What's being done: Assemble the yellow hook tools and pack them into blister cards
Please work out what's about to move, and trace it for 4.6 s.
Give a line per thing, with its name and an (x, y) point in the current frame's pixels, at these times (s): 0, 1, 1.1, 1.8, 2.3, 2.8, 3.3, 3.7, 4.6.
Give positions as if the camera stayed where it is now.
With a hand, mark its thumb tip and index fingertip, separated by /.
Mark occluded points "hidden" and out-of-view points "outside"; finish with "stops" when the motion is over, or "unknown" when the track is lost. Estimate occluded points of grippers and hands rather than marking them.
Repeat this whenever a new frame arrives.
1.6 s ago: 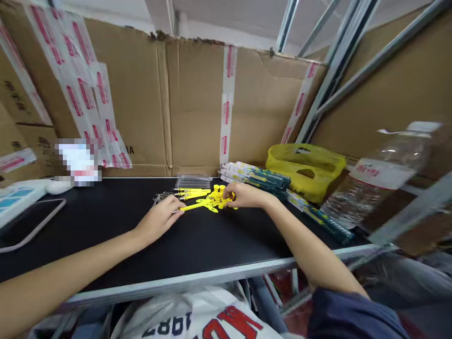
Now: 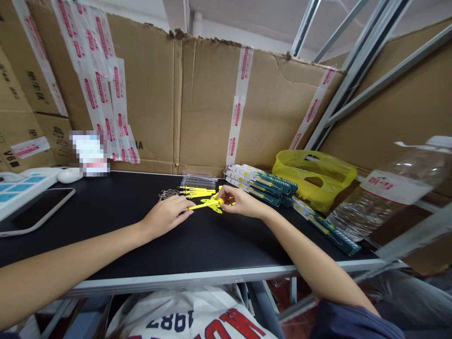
long yellow hook tool shaft: (200, 206) (198, 206) (198, 206) (197, 203) (203, 221) (201, 212) (198, 220) (174, 187) (158, 191)
small yellow collar cap: (220, 202) (215, 203) (215, 203) (214, 200) (198, 220) (191, 212) hidden hidden hidden
left hand: (191, 212)/(195, 209) (190, 210)/(192, 208) (190, 210)/(193, 208) (190, 208)/(193, 205) (194, 222)/(199, 214) (188, 210)/(196, 213) (198, 224)/(197, 222) (175, 189)/(179, 187) (164, 195)/(158, 196)
right hand: (221, 207)/(218, 202) (215, 210)/(214, 203) (215, 210)/(215, 202) (213, 204)/(212, 198) (196, 227)/(201, 220) (204, 216)/(208, 217) (200, 223)/(203, 225) (209, 205)/(207, 203) (206, 212)/(204, 212)

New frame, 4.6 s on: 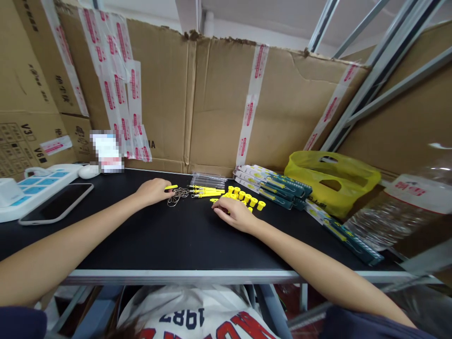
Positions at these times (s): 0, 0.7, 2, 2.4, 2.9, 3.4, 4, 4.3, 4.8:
long yellow hook tool shaft: (169, 188) (195, 205) (198, 212) (199, 212) (197, 211) (199, 213) stops
metal hook: hidden (198, 217) hidden hidden hidden hidden hidden (206, 214) hidden
left hand: (175, 192)/(169, 193) (205, 208)/(197, 213) (202, 213)/(198, 218) (202, 211)/(199, 217) (202, 211)/(202, 215) (202, 215)/(200, 221) (203, 217)/(199, 226) stops
right hand: (216, 210)/(214, 211) (210, 218)/(209, 204) (210, 213)/(209, 215) (209, 215)/(212, 217) (209, 211)/(210, 215) (207, 212)/(209, 216) (205, 216)/(209, 219) (208, 208)/(210, 216) (204, 214)/(211, 217)

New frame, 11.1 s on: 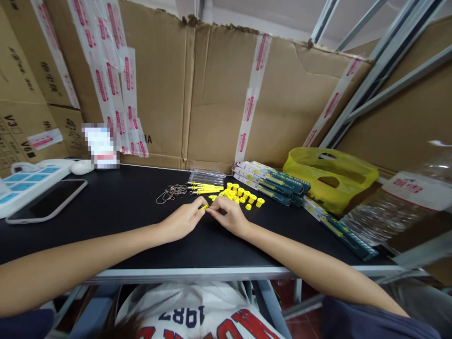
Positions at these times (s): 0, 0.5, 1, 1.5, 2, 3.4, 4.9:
long yellow hook tool shaft: (203, 208) (203, 209) (200, 211) (200, 209) (201, 200) (201, 194) (186, 196)
small yellow collar cap: hidden hidden hidden hidden hidden (208, 200) (188, 210)
metal hook: hidden hidden hidden hidden (214, 198) hidden (193, 222)
left hand: (206, 211)/(207, 212) (207, 210)/(210, 209) (203, 214)/(206, 205) (206, 215)/(206, 205) (198, 202)/(196, 202) (201, 189)/(197, 190) (189, 183)/(189, 180)
right hand: (207, 210)/(214, 216) (208, 212)/(215, 217) (206, 211)/(213, 212) (207, 210)/(209, 210) (215, 197)/(218, 207) (209, 201)/(212, 206) (202, 224)/(213, 230)

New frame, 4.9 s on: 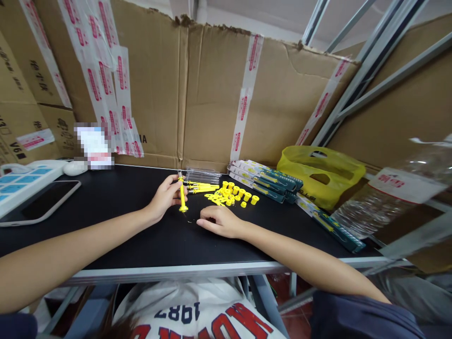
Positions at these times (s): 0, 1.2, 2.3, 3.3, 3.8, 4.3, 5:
long yellow hook tool shaft: (182, 195) (177, 208) (177, 212) (175, 220) (177, 218) stops
small yellow collar cap: (184, 209) (170, 221) (170, 222) (169, 226) stops
metal hook: (189, 220) (179, 229) (179, 230) (175, 236) stops
short yellow handle piece: hidden hidden hidden (212, 201) (209, 201) (203, 199) (201, 198)
left hand: (185, 182)/(185, 179) (194, 190)/(192, 196) (195, 192)/(193, 199) (199, 204)/(194, 207) (198, 198)/(197, 206) stops
right hand: (198, 222)/(209, 228) (244, 187)/(244, 188) (230, 198)/(230, 198) (205, 204)/(212, 202) (206, 200)/(209, 203) (204, 195)/(207, 200) (202, 196)/(203, 201)

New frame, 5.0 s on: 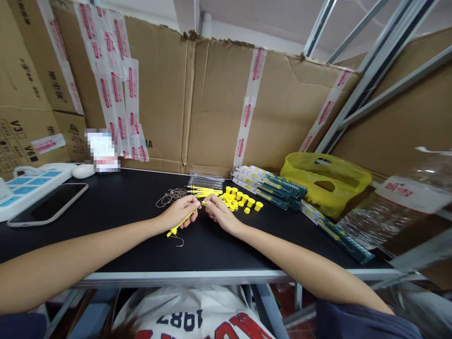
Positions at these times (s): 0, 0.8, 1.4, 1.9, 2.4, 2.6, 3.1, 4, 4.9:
left hand: (203, 203)/(199, 209) (202, 205)/(197, 209) (203, 204)/(197, 210) (203, 203)/(197, 209) (204, 203)/(197, 210) (203, 203)/(198, 210) (204, 206)/(200, 214) (205, 206)/(197, 219) (208, 210)/(205, 218)
right hand: (206, 201)/(207, 206) (204, 206)/(207, 208) (205, 201)/(210, 206) (204, 204)/(209, 206) (202, 208)/(207, 208) (201, 209)/(207, 209) (203, 212)/(205, 209) (207, 210)/(211, 214) (211, 205)/(210, 206)

